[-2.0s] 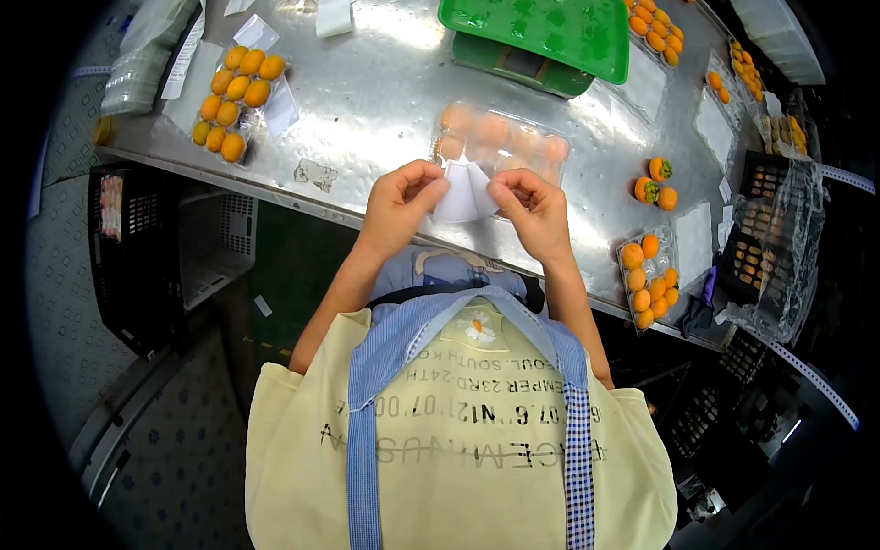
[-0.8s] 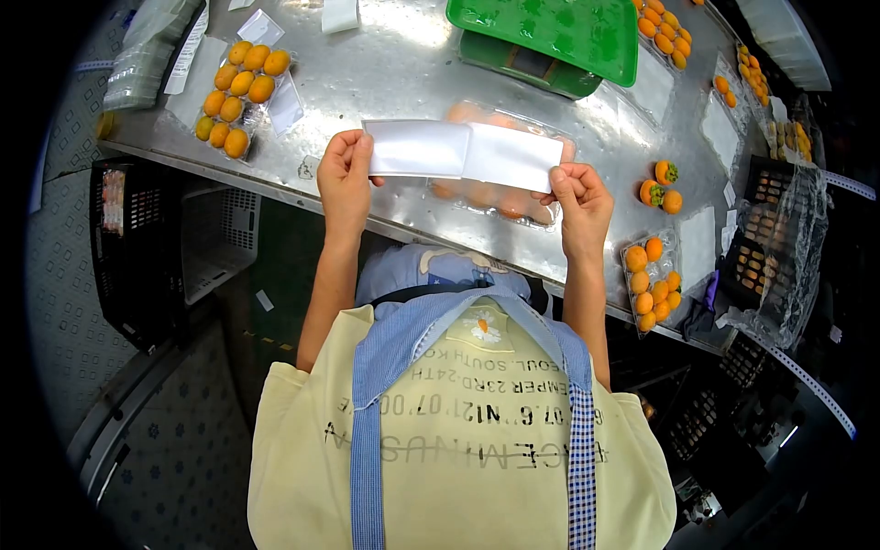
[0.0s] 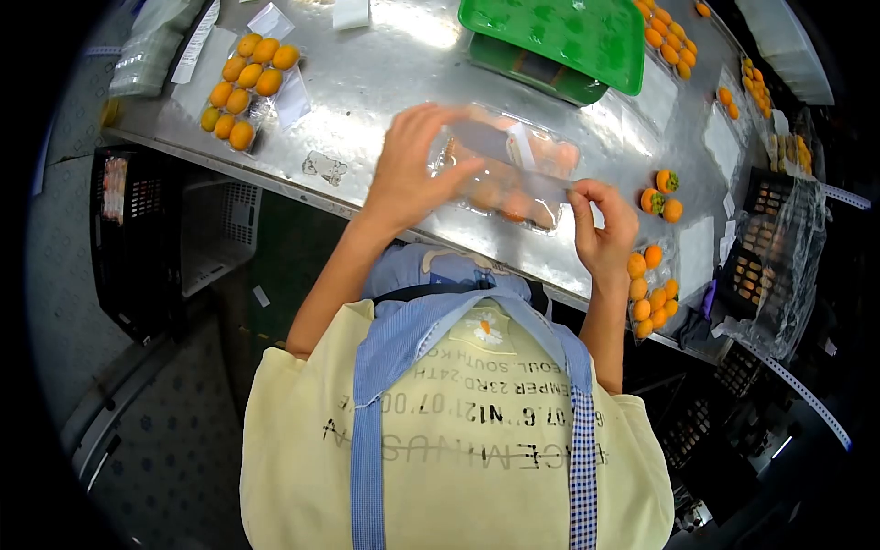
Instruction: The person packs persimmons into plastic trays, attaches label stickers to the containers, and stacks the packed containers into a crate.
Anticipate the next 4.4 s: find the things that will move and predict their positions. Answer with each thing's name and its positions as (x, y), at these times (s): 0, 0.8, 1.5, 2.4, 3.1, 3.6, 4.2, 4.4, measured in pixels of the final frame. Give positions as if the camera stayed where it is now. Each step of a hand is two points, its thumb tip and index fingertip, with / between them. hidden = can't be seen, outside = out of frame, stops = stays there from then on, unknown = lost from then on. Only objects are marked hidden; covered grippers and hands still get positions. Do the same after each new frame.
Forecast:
persimmon picture label sticker: (547, 187) (541, 181) (540, 199) (544, 194) (501, 173) (512, 172) (514, 176) (517, 166)
white label backing sheet: (484, 142) (505, 163) (470, 172) (325, 162) stops
left hand: (465, 157)/(462, 112) (502, 165)/(505, 158) (471, 148)/(470, 140) (458, 173)/(456, 126) (469, 152)/(468, 152) (489, 151)/(483, 147) (481, 172)/(474, 175) (488, 161)/(477, 165)
right hand: (573, 192)/(578, 189) (525, 172)/(534, 164) (566, 161)/(560, 159) (572, 160)/(571, 157) (575, 176)/(546, 175) (543, 193)/(542, 184) (546, 190)/(543, 192) (546, 176)/(547, 183)

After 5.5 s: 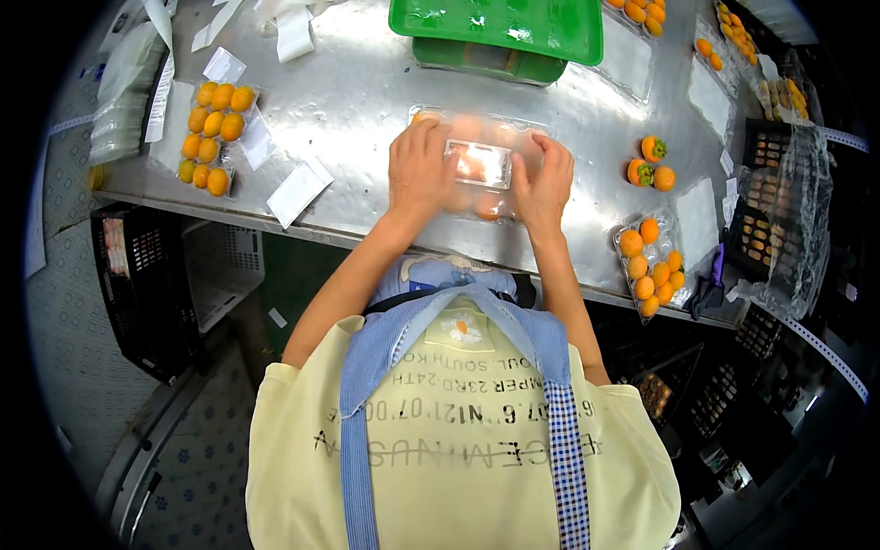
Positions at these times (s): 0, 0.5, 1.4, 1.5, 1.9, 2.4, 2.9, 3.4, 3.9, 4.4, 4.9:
long strip of barcode labels: (162, 94) (162, 94) (162, 94) (162, 94) (162, 94) (162, 69) (152, 54) (149, 52) (154, 43) (163, 37) (166, 73)
small white barcode sticker: hidden hidden hidden hidden hidden hidden (153, 94) (140, 99) (136, 92) (140, 83) (143, 40)
left hand: (453, 156)/(442, 128) (453, 157)/(438, 119) (357, 146)/(335, 121) (318, 137)/(296, 117) (193, 97)/(177, 92) (157, 125)/(160, 123) (151, 111)/(157, 106) (144, 109)/(150, 102) (139, 99)/(142, 94) (144, 93)/(146, 90) (139, 125)/(138, 135)
right hand: (515, 158)/(539, 141) (504, 177)/(543, 145) (569, 168)/(575, 160) (578, 188)/(584, 182) (564, 209)/(569, 204) (548, 97)/(553, 91) (126, 88)/(121, 87) (140, 93)/(132, 88) (137, 91)/(136, 83) (140, 80)/(144, 74) (139, 42)/(146, 36)

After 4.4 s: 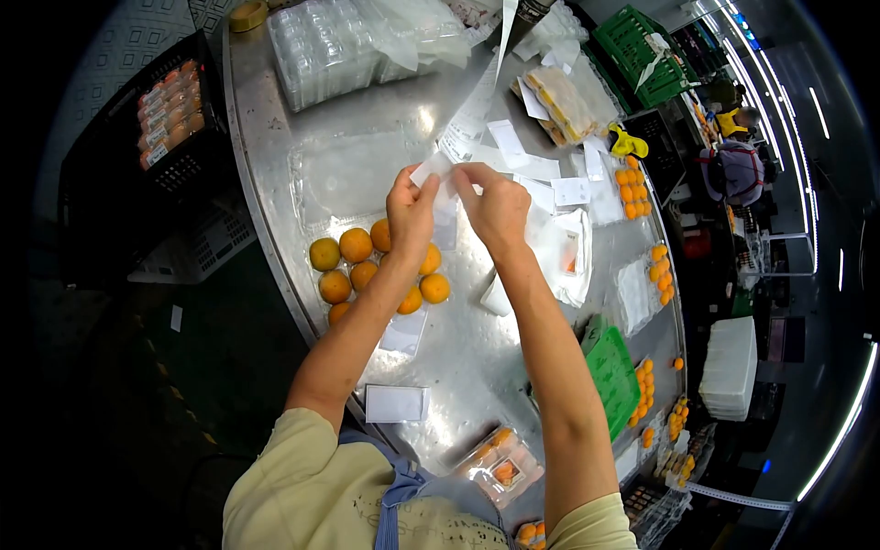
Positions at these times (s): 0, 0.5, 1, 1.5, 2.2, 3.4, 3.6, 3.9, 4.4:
long strip of barcode labels: (472, 113) (414, 112) stops
small white barcode sticker: (452, 168) (532, 182) (539, 443) (521, 490) (491, 508) (502, 494) (502, 494) (503, 496) (496, 489)
left hand: (435, 177)/(431, 165) (371, 160)/(349, 151) (505, 423)/(511, 434) (506, 493)/(504, 491) (485, 506)/(478, 502) (498, 494)/(490, 490) (498, 493)/(490, 491) (501, 491)/(497, 480) (471, 473)/(462, 455)
right hand: (460, 173)/(464, 169) (535, 182)/(534, 179) (553, 456)/(551, 457) (527, 520)/(539, 516) (497, 518)/(495, 516) (506, 501)/(505, 501) (506, 501)/(505, 501) (509, 501)/(519, 497) (511, 491)/(512, 481)

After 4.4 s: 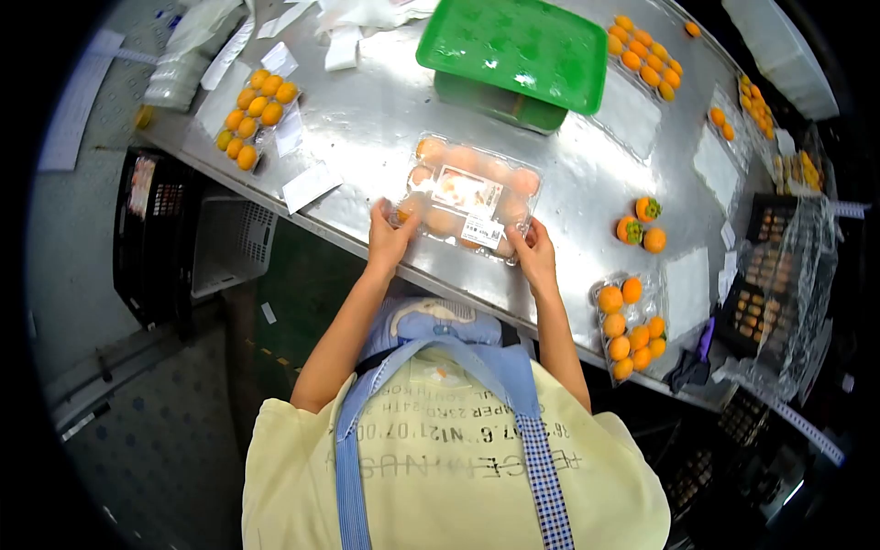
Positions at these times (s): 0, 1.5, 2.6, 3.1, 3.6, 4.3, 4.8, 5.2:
persimmon picture label sticker: (467, 191) (177, 288) hidden hidden hidden hidden hidden hidden
closed clear persimmon container: (467, 198) (183, 290) (153, 194) (153, 199) (150, 198) stops
small white barcode sticker: (483, 231) (190, 294) hidden hidden hidden hidden hidden hidden
left hand: (412, 213)/(387, 196) (180, 302)/(186, 296) (150, 205)/(153, 191) (154, 214)/(152, 202) (156, 210)/(153, 197) (151, 204)/(139, 195) (140, 190)/(133, 189) (146, 191)/(137, 188)
right hand: (511, 229)/(523, 221) (192, 240)/(196, 234) (149, 162)/(152, 160) (154, 193)/(148, 189) (143, 193)/(142, 192) (159, 137)/(160, 137) stops

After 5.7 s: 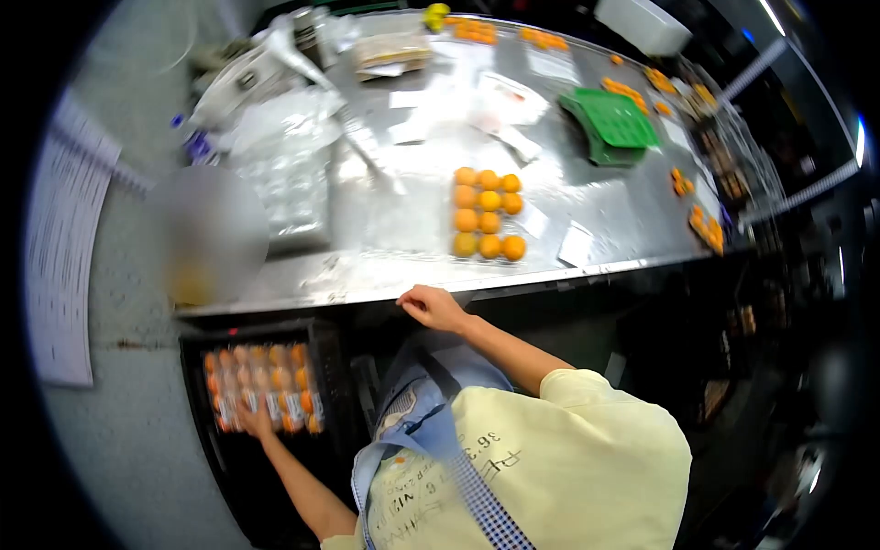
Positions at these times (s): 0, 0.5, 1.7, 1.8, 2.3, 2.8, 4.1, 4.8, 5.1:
open clear tray partly filled with persimmons: (707, 228) (707, 228) (707, 228) (706, 227) (693, 232) (705, 230) (670, 225) (676, 222) (685, 222)
persimmon with green calyx: hidden (679, 189) (679, 189) (679, 189) (679, 189) (679, 189) (679, 189) (688, 185) (697, 187)
persimmon with green calyx: hidden (676, 175) (676, 175) (676, 175) (676, 175) (676, 175) (676, 175) (701, 170) (723, 171)
yellow-orange persimmon: hidden hidden (722, 228) (722, 228) (719, 229) (728, 230) (689, 212) (689, 210) (699, 209)
small green leaf: hidden hidden hidden hidden hidden (726, 225) (683, 206) (684, 203) (695, 203)
left hand: (259, 396)/(233, 398) (389, 279)/(371, 271) (683, 222)/(679, 217) (687, 222)/(681, 219) (692, 220)/(689, 221) (706, 216)/(705, 218) (664, 235)/(665, 237) (668, 236)/(667, 235) (675, 232)/(674, 234)
right hand: (406, 307)/(403, 303) (583, 316)/(578, 314) (724, 247)/(723, 245) (728, 240)/(728, 238) (716, 228)/(713, 231) (725, 232)/(725, 232) (685, 202)/(684, 197) (688, 187)/(688, 175) (693, 190)/(697, 180)

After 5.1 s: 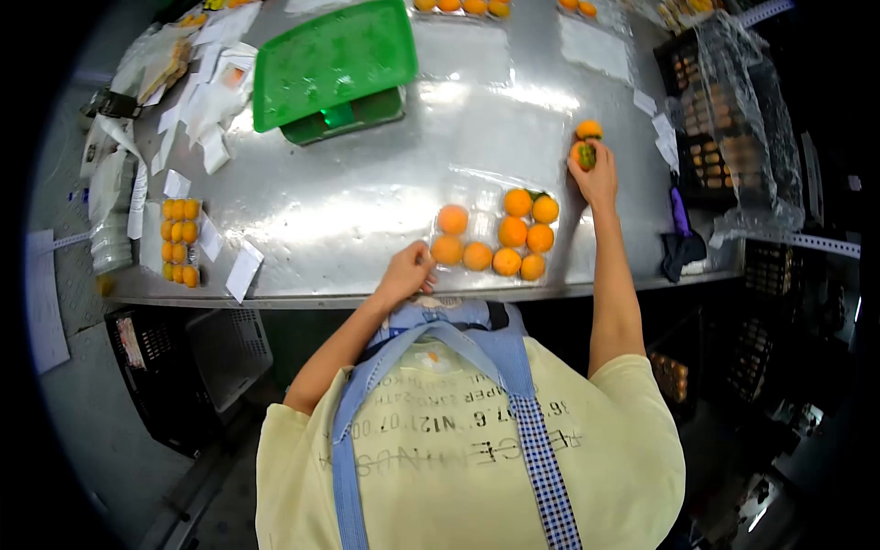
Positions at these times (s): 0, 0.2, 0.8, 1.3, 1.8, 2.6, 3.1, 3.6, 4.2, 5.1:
yellow-orange persimmon: (545, 209) (547, 209) (548, 208) (547, 211) (547, 211) (581, 214) (567, 213) (563, 206) (548, 209) (548, 206)
right hand: (570, 160)/(589, 140) (579, 166)/(598, 144) (542, 214)/(560, 197) (562, 207)/(569, 205) (600, 280)/(614, 265) (598, 217)/(587, 199) (557, 225)/(578, 200) (562, 221)/(578, 197) (565, 208)/(564, 197) (540, 205)/(544, 187)

